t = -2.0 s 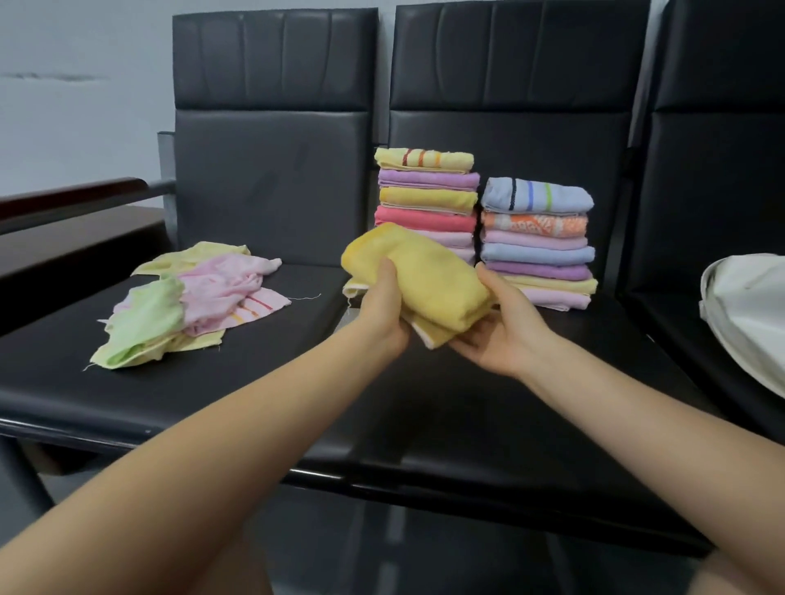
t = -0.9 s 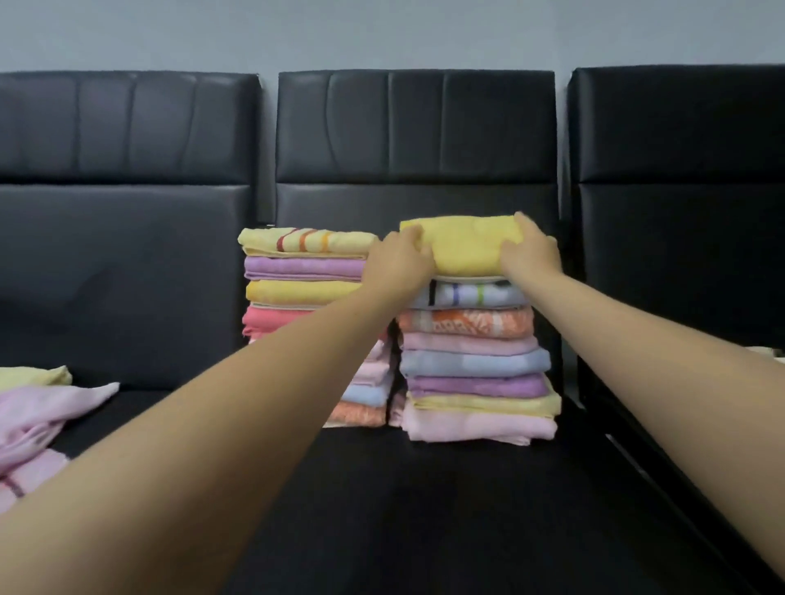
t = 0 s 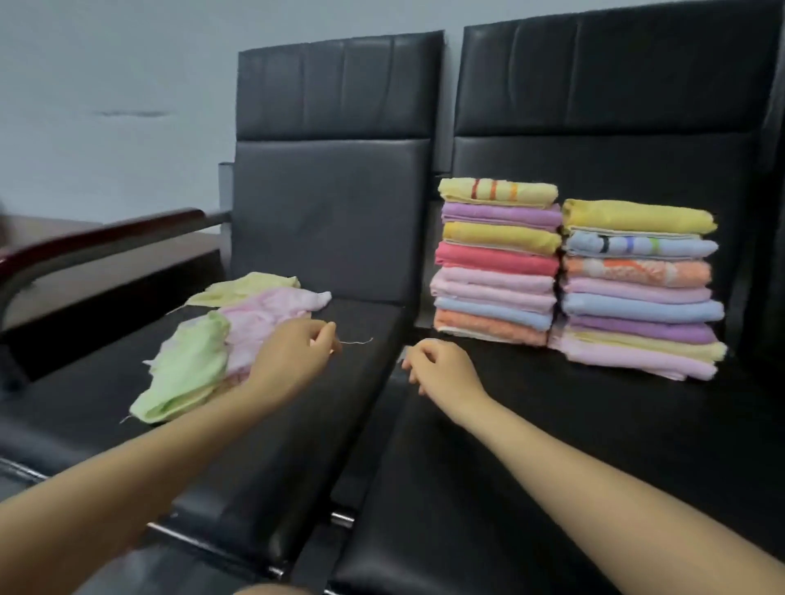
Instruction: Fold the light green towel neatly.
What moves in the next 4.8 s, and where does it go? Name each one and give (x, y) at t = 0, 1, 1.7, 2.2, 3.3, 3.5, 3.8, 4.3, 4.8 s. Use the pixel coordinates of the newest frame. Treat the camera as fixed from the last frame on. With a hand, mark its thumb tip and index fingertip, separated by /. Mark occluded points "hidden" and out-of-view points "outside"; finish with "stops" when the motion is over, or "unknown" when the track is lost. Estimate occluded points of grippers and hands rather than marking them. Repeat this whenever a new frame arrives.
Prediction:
light green towel: (184, 366) (226, 273) (650, 508) (677, 467) (587, 489) (598, 505) (596, 500) (589, 472) (597, 475)
left hand: (329, 324)/(337, 355) (204, 176)/(224, 216) (541, 376)/(515, 418) (563, 310)/(572, 318) (486, 364)/(487, 346) (532, 403)/(539, 409) outside/(559, 574) (569, 487)/(541, 459) (508, 425)/(513, 437)
right hand: (415, 356)/(406, 376) (268, 241)/(267, 257) (659, 400)/(652, 417) (782, 353)/(726, 347) (661, 402)/(680, 385) (641, 407)/(635, 399) outside/(624, 584) (642, 509)/(641, 514) (741, 491)/(761, 507)

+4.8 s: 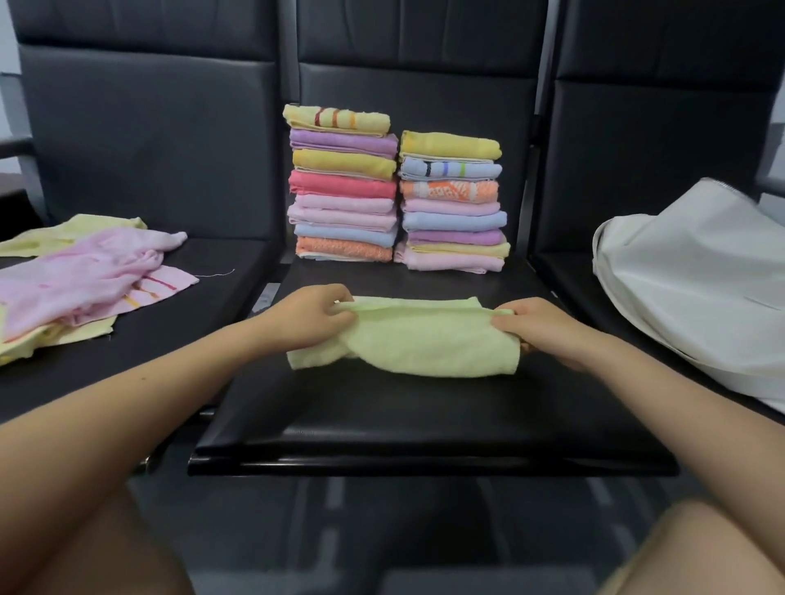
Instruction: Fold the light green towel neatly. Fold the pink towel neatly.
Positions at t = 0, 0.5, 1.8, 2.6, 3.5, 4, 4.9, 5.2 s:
light green towel: (415, 336) (400, 323) (386, 328) (373, 322) (379, 292) (388, 284) (445, 146) (450, 139)
left hand: (348, 311)/(351, 318) (318, 281)/(323, 284) (379, 301)/(376, 273) (367, 290)/(371, 300) (358, 256)/(384, 282) (383, 270)/(387, 267) (419, 135)/(416, 139) (370, 156)/(381, 173)
right hand: (494, 325)/(501, 330) (476, 285)/(477, 300) (404, 310)/(432, 320) (390, 270)/(382, 285) (379, 274)/(377, 261) (410, 281)/(406, 280) (471, 135)/(482, 133) (405, 204)/(395, 215)

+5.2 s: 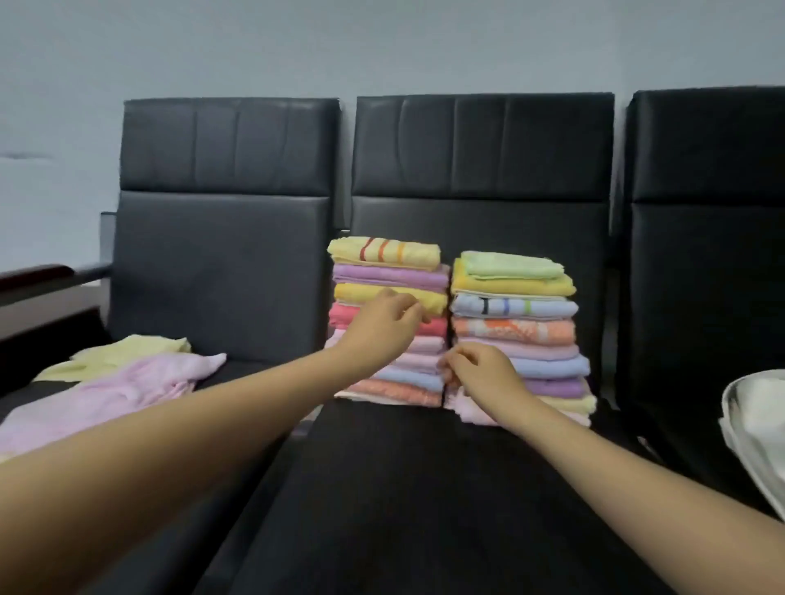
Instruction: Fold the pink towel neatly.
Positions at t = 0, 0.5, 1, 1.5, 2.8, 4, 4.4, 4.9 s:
pink towel with stripes: (110, 395) (110, 395) (134, 419) (255, 321) (466, 561) outside outside outside
left hand: (413, 305)/(426, 322) outside outside (107, 308)/(156, 346) (347, 471)/(357, 479) (319, 392)/(341, 396) (385, 491)/(362, 518) (363, 396)/(401, 437)
right hand: (454, 356)/(442, 371) (158, 417)/(151, 444) (142, 390)/(136, 393) (232, 195)/(219, 170) (484, 511)/(510, 478) (463, 559)/(444, 550) (399, 534)/(415, 533) (397, 506)/(391, 490)

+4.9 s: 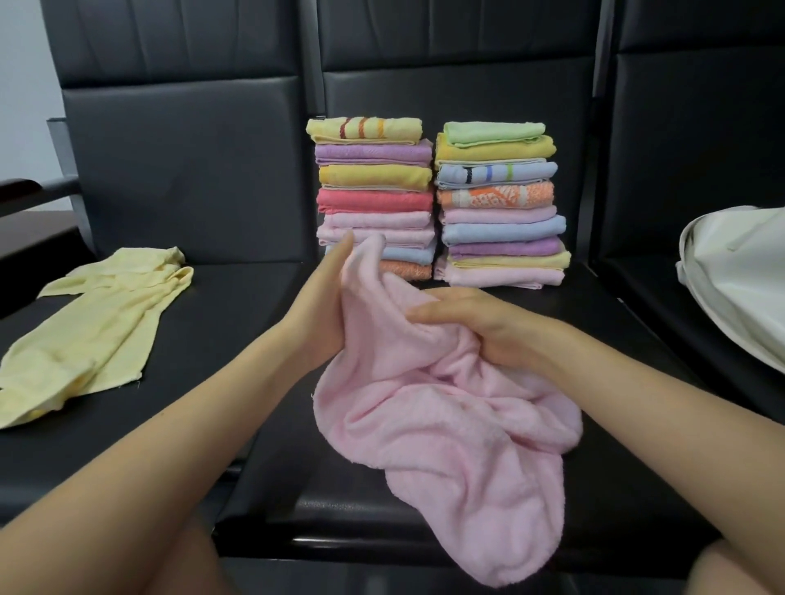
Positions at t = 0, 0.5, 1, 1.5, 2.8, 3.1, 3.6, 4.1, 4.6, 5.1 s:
pink towel with stripes: (442, 411) (437, 387) (462, 373) (468, 394) (460, 306) (452, 357) (453, 367) (459, 382) (463, 381) (459, 361)
left hand: (364, 244)/(401, 281) (322, 261)/(327, 263) (358, 313)/(352, 312) (421, 315)/(450, 325) (350, 273)/(365, 277) (370, 305)/(360, 324) (365, 322)/(359, 349) (349, 344)/(337, 325) (452, 451)/(445, 435) (419, 395)/(425, 396)
right hand: (403, 322)/(397, 323) (509, 312)/(494, 302) (516, 300)/(515, 297) (508, 311)/(501, 302) (626, 232)/(618, 230) (543, 319)/(543, 326) (578, 348)/(562, 337) (619, 332)/(610, 323) (493, 477)/(493, 447) (505, 389)/(498, 387)

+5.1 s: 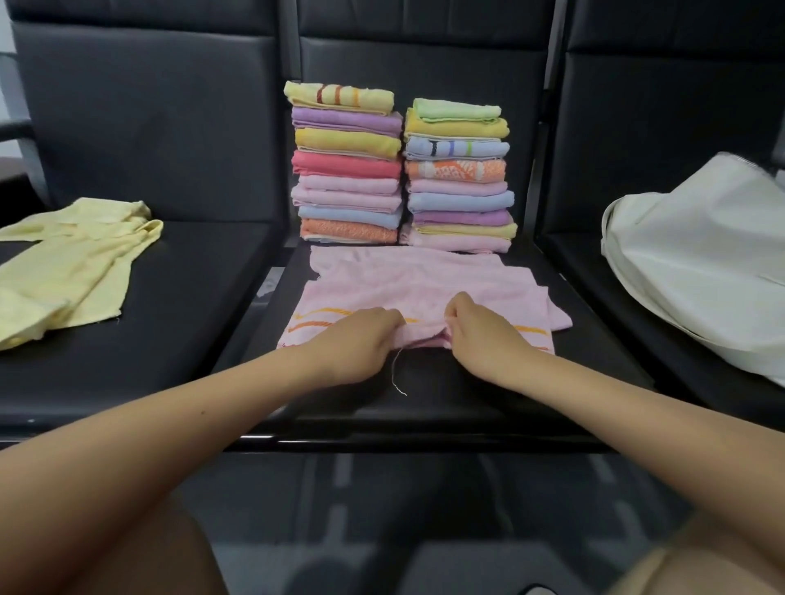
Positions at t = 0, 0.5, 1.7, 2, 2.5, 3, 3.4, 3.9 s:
pink towel with stripes: (420, 301) (422, 301) (425, 353) (427, 347) (420, 354) stops
left hand: (385, 328)/(390, 331) (400, 289)/(377, 299) (355, 298)/(337, 317) (341, 299)/(329, 317) (338, 289)/(334, 306) (313, 279)/(311, 285) (313, 281)/(304, 291) (305, 296)/(296, 294)
right hand: (455, 323)/(450, 322) (465, 302)/(483, 318) (477, 313)/(499, 325) (499, 266)/(501, 284) (480, 288)/(476, 289) (482, 284)/(480, 288) (485, 288)/(481, 292) (489, 293)/(491, 291)

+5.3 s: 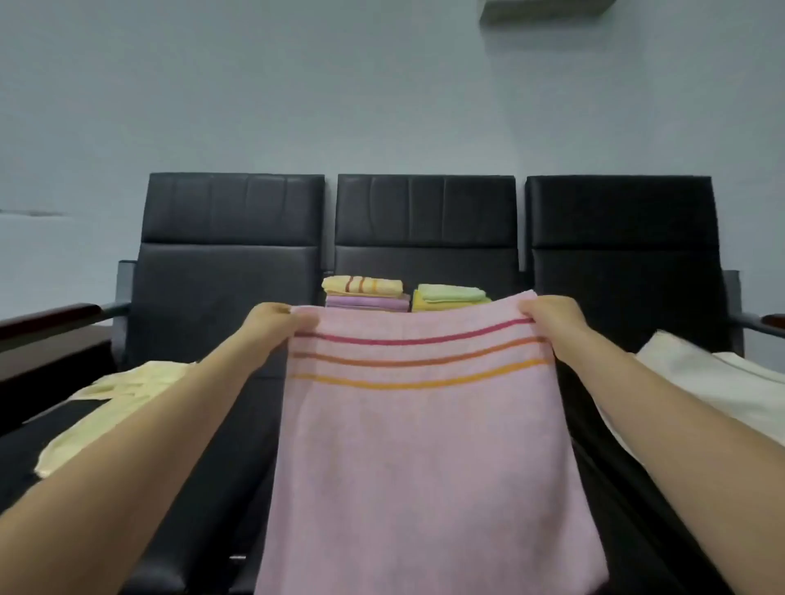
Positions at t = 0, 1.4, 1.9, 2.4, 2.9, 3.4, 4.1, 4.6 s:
pink towel with stripes: (427, 448) (415, 495) (413, 484) (413, 467) (423, 492) (419, 460) (421, 463) (399, 458)
left hand: (317, 320)/(313, 326) (390, 505)/(392, 521) (394, 547)/(381, 540) (349, 463)/(331, 481) (338, 472)/(324, 486) (324, 421)/(327, 432) (354, 417)/(359, 407) (394, 437)/(397, 448)
right hand: (525, 307)/(522, 314) (434, 510)/(436, 517) (412, 538)/(425, 533) (500, 454)/(485, 470) (518, 468)/(522, 482) (497, 402)/(489, 406) (480, 432)/(504, 444) (429, 395)/(430, 402)

